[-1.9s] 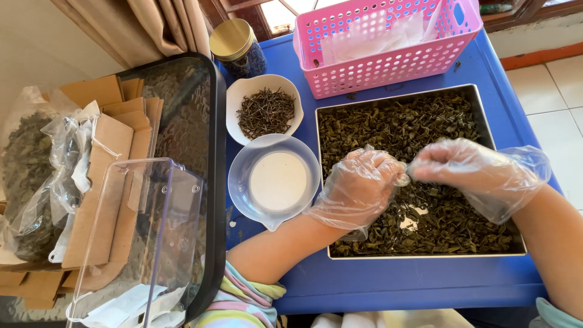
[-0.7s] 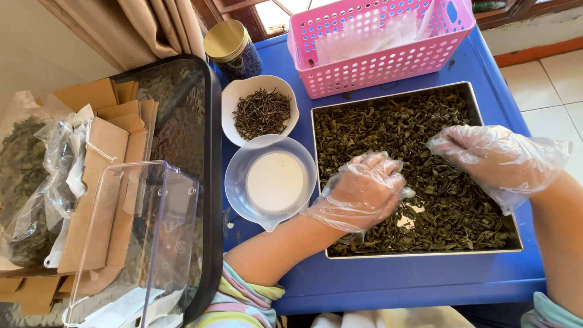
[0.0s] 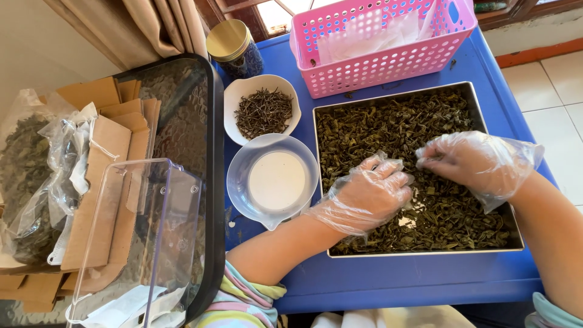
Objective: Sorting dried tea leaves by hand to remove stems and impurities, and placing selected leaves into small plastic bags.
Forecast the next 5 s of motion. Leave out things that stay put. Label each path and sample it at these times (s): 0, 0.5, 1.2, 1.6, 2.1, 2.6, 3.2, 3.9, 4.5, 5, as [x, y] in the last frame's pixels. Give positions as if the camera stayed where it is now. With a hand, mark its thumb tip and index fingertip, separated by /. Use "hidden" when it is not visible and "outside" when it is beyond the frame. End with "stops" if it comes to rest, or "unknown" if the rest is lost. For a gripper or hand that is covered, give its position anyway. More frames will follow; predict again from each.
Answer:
small bunch of dark tea stems: hidden [442, 133] [440, 123] [444, 118] hidden hidden [444, 138] [396, 135] hidden hidden
left hand: [406, 195]/[404, 190] [395, 177]/[407, 169] [374, 177]/[408, 166] [401, 204]/[419, 182] [398, 197]/[413, 186] [398, 198]/[413, 185] [397, 201]/[411, 186] [396, 201]/[410, 184] [418, 191]/[428, 161] [395, 197]/[413, 184]
right hand: [424, 165]/[423, 164] [429, 144]/[430, 149] [443, 141]/[429, 139] [434, 133]/[423, 132] [454, 171]/[440, 179] [445, 182]/[439, 179] [438, 146]/[412, 149] [372, 129]/[372, 145] [234, 79]/[239, 81] [274, 95]/[290, 112]

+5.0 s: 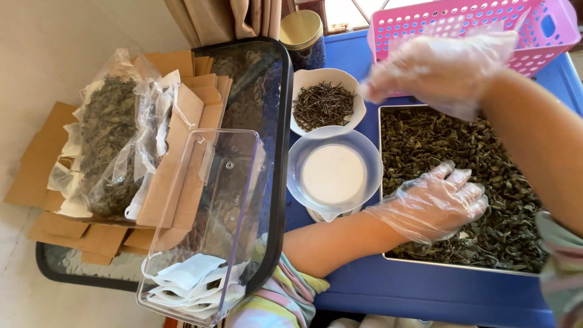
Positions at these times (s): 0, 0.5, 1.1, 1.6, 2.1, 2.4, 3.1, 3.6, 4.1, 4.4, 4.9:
left hand: [459, 209]/[481, 198] [505, 233]/[498, 236] [490, 228]/[483, 238] [490, 226]/[483, 236] [491, 233]/[481, 240] [483, 230]/[480, 241] [478, 213]/[464, 222] [469, 187]/[475, 186] [486, 274]/[472, 269] [488, 265]/[470, 269] [500, 278]/[482, 270]
right hand: [365, 86]/[370, 106] [461, 191]/[430, 182] [438, 166]/[445, 118] [480, 192]/[455, 173] [539, 189]/[497, 114] [504, 206]/[461, 163] [496, 228]/[485, 165] [529, 154]/[514, 135] [496, 184]/[475, 158] [515, 180]/[503, 158] [524, 140]/[482, 130]

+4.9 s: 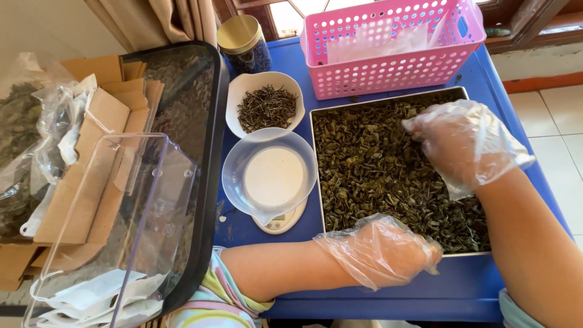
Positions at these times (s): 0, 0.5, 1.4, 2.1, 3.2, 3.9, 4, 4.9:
left hand: [429, 269]/[417, 263] [421, 222]/[415, 209] [380, 178]/[392, 164] [389, 190]/[391, 158] [385, 186]/[394, 163] [385, 191]/[393, 176] [384, 190]/[392, 175] [394, 180]/[400, 150]
right hand: [439, 132]/[404, 125] [418, 148]/[404, 144] [427, 135]/[418, 128] [420, 150]/[413, 152] [421, 148]/[402, 143] [412, 155]/[417, 162] [414, 152]/[418, 158] [410, 148]/[409, 151]

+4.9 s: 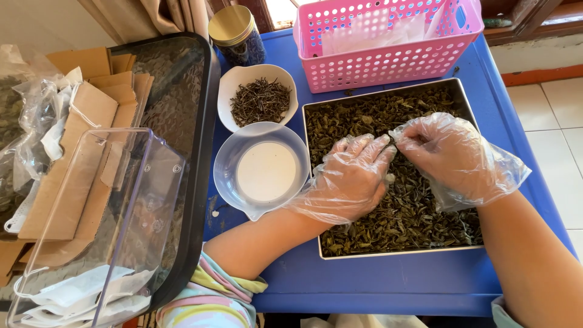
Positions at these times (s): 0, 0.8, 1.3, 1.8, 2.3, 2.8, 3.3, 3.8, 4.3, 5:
left hand: [388, 175]/[393, 145] [391, 185]/[388, 170] [390, 189]/[380, 182] [387, 189]/[375, 186] [396, 205]/[376, 185] [382, 190]/[376, 179] [389, 185]/[379, 180] [397, 191]/[397, 168] [392, 194]/[370, 195] [388, 212]/[384, 205]
right hand: [404, 142]/[403, 145] [391, 147]/[390, 157] [432, 148]/[407, 133] [415, 156]/[427, 171] [411, 160]/[406, 157] [418, 211]/[410, 195] [409, 178]/[425, 187] [424, 166]/[433, 170] [462, 129]/[458, 135] [304, 97]/[289, 84]

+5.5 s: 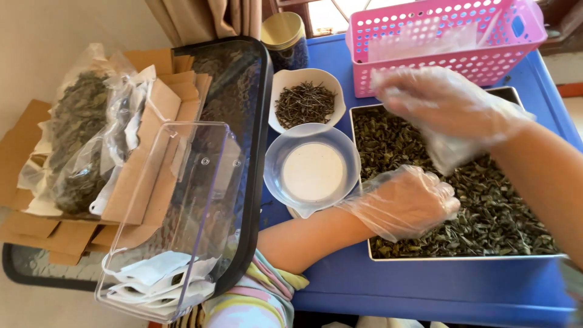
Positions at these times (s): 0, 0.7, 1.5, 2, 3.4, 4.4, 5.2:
left hand: [440, 202]/[431, 208] [427, 296]/[433, 295] [432, 260]/[449, 245] [425, 250]/[442, 246] [420, 273]/[442, 243] [435, 263]/[476, 270] [455, 184]/[437, 173]
right hand: [399, 103]/[374, 87] [416, 208]/[388, 193] [459, 157]/[436, 153] [395, 161]/[396, 165] [443, 149]/[432, 146] [452, 185]/[438, 180] [442, 165]/[438, 170]

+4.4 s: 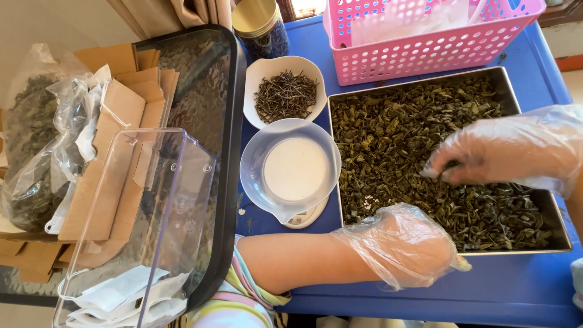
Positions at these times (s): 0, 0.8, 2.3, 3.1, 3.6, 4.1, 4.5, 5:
left hand: [429, 259]/[472, 265] [446, 180]/[428, 166] [422, 154]/[422, 151] [439, 186]/[441, 174] [426, 214]/[454, 208] [429, 219]/[451, 213] stops
right hand: [446, 176]/[432, 170] [434, 156]/[430, 161] [425, 181]/[437, 169] [439, 118]/[440, 134] [447, 126]/[438, 132] [425, 159]/[417, 156] [418, 154]/[408, 147] [420, 133]/[423, 141]

